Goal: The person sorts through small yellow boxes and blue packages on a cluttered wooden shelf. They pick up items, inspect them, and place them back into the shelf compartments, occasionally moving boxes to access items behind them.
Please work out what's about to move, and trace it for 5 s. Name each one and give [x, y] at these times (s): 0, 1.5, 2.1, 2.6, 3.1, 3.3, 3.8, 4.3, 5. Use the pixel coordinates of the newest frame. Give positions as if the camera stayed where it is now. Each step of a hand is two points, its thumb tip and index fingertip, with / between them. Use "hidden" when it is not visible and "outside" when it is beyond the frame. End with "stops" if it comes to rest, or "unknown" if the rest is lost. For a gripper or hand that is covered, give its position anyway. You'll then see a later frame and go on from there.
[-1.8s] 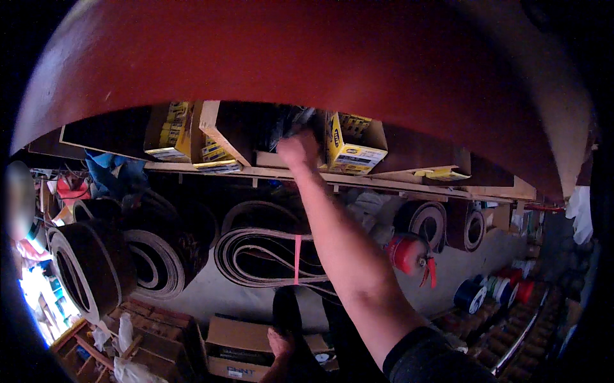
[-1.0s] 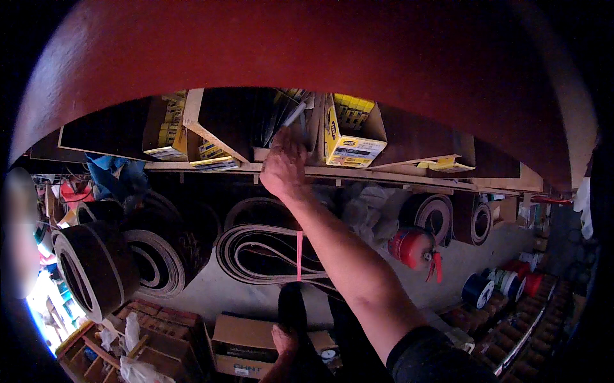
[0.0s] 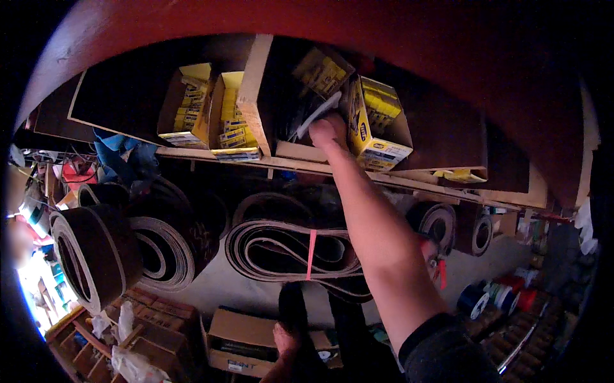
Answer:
blue blister pack of bits: [318, 115] [328, 105] [326, 108] [317, 115] [321, 112] [322, 112] [326, 113] [331, 113] [322, 112]
right hand: [312, 122]/[314, 123] [313, 130]/[318, 121] [316, 129]/[317, 129] [333, 129]/[330, 131] [334, 131]/[330, 132] [335, 132]/[331, 133] [338, 136]/[336, 135] [342, 137]/[340, 134] [297, 126]/[302, 127]

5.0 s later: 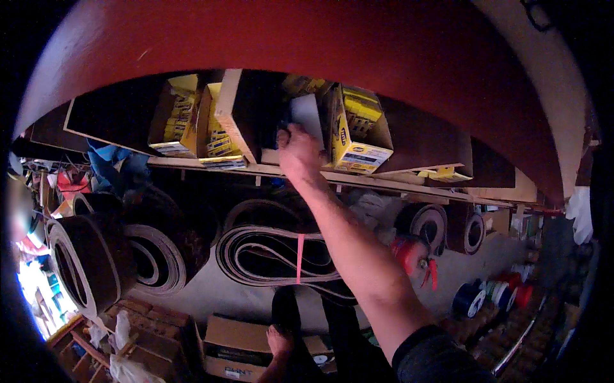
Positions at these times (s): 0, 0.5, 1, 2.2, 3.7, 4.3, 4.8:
blue blister pack of bits: [306, 119] [318, 119] [319, 130] stops
yellow box with two neat rows of bit cases: [361, 131] [361, 131] [368, 139] [303, 274] [291, 295] [297, 299] [295, 298]
left hand: [287, 330]/[280, 329] [283, 327]/[279, 327] [285, 330]/[278, 330] [295, 299]/[285, 294] [288, 326]/[271, 320] stops
right hand: [283, 133]/[289, 133] [289, 133]/[287, 132] [370, 159]/[344, 173] [325, 305]/[320, 307] [366, 159]/[358, 152] [369, 160]/[363, 153] [344, 155]/[344, 143]

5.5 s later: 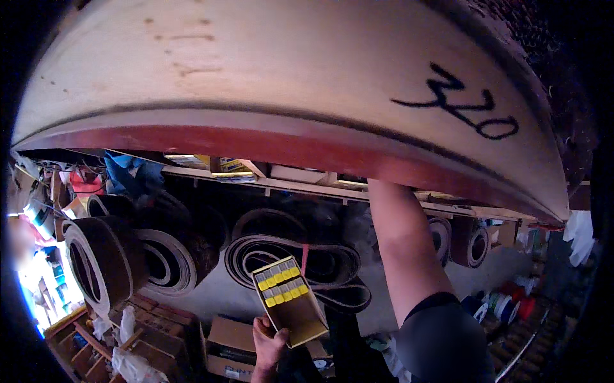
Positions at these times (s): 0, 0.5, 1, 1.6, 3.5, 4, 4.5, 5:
right hand: [348, 126]/[355, 120] [376, 120]/[371, 113] [362, 120]/[353, 115] [373, 127]/[358, 120] [348, 115]/[355, 115] [384, 109]/[372, 106] [395, 119]/[377, 108] [396, 127]/[376, 113]

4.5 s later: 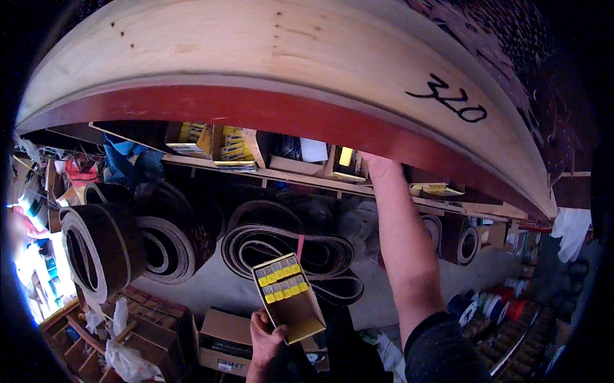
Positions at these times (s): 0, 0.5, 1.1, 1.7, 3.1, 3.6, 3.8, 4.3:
yellow box with two neat rows of bit cases: [289, 299] [291, 298] [289, 300] [290, 298] [342, 204] [353, 189] [357, 184] [367, 170]
left hand: [285, 326]/[267, 321] [286, 326]/[268, 321] [281, 328]/[263, 323] [283, 327]/[264, 321] [304, 225]/[291, 223] [316, 143]/[307, 138] [314, 146]/[306, 141] [308, 192]/[302, 194]
right hand: [397, 119]/[379, 108] [398, 127]/[378, 113] [386, 128]/[377, 121] [360, 129]/[370, 124] [346, 285]/[345, 282] [383, 283]/[383, 277] [393, 263]/[391, 257] [413, 216]/[408, 211]

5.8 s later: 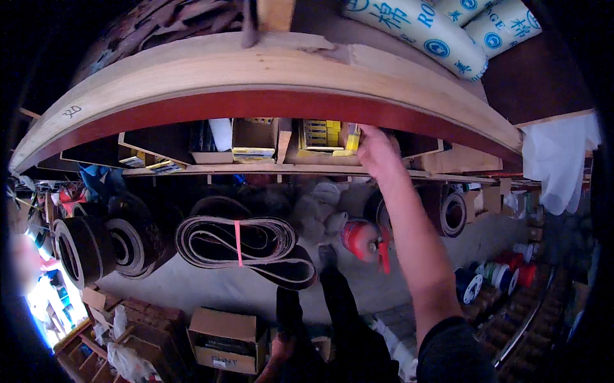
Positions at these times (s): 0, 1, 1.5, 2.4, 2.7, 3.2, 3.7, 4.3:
clear bit case with yellow cap: [353, 138] hidden hidden [393, 160] [389, 159] [371, 130] hidden hidden
yellow box with a few bit cases: [365, 142] [365, 142] [365, 142] [365, 142] [365, 142] [365, 142] [364, 140] [373, 159]
right hand: [361, 117]/[356, 113] [344, 111]/[349, 96] [352, 103]/[358, 92] [407, 158]/[393, 139] [403, 157]/[390, 138] [376, 112]/[376, 106] [375, 142]/[360, 162] [370, 177]/[361, 176]

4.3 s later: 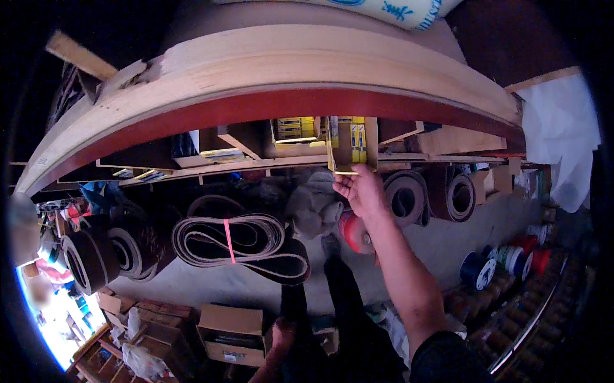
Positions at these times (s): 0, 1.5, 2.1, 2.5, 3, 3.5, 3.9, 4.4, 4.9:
yellow box with a few bit cases: [352, 145] [279, 255] [277, 245] [265, 217] [258, 231] [254, 239] [247, 239] [254, 235] [255, 236]
worn yellow box full of loose bit cases: [296, 130] [293, 123] [325, 213] [291, 260] [280, 282] [277, 287] [275, 288] [280, 286] [280, 287]
left hand: [289, 323]/[284, 324] [280, 280]/[273, 263] [276, 270]/[267, 258] [283, 268]/[273, 255] [278, 288]/[270, 271] [265, 292]/[255, 274] [263, 290]/[258, 273] [269, 287]/[259, 269] [270, 287]/[263, 272]
right hand: [349, 165]/[340, 164] [309, 129]/[304, 135] [359, 234]/[355, 238] [323, 288]/[332, 283] [325, 196]/[325, 192] [302, 87]/[299, 76] [305, 87]/[302, 72] [311, 93]/[312, 78] [319, 109]/[322, 93]

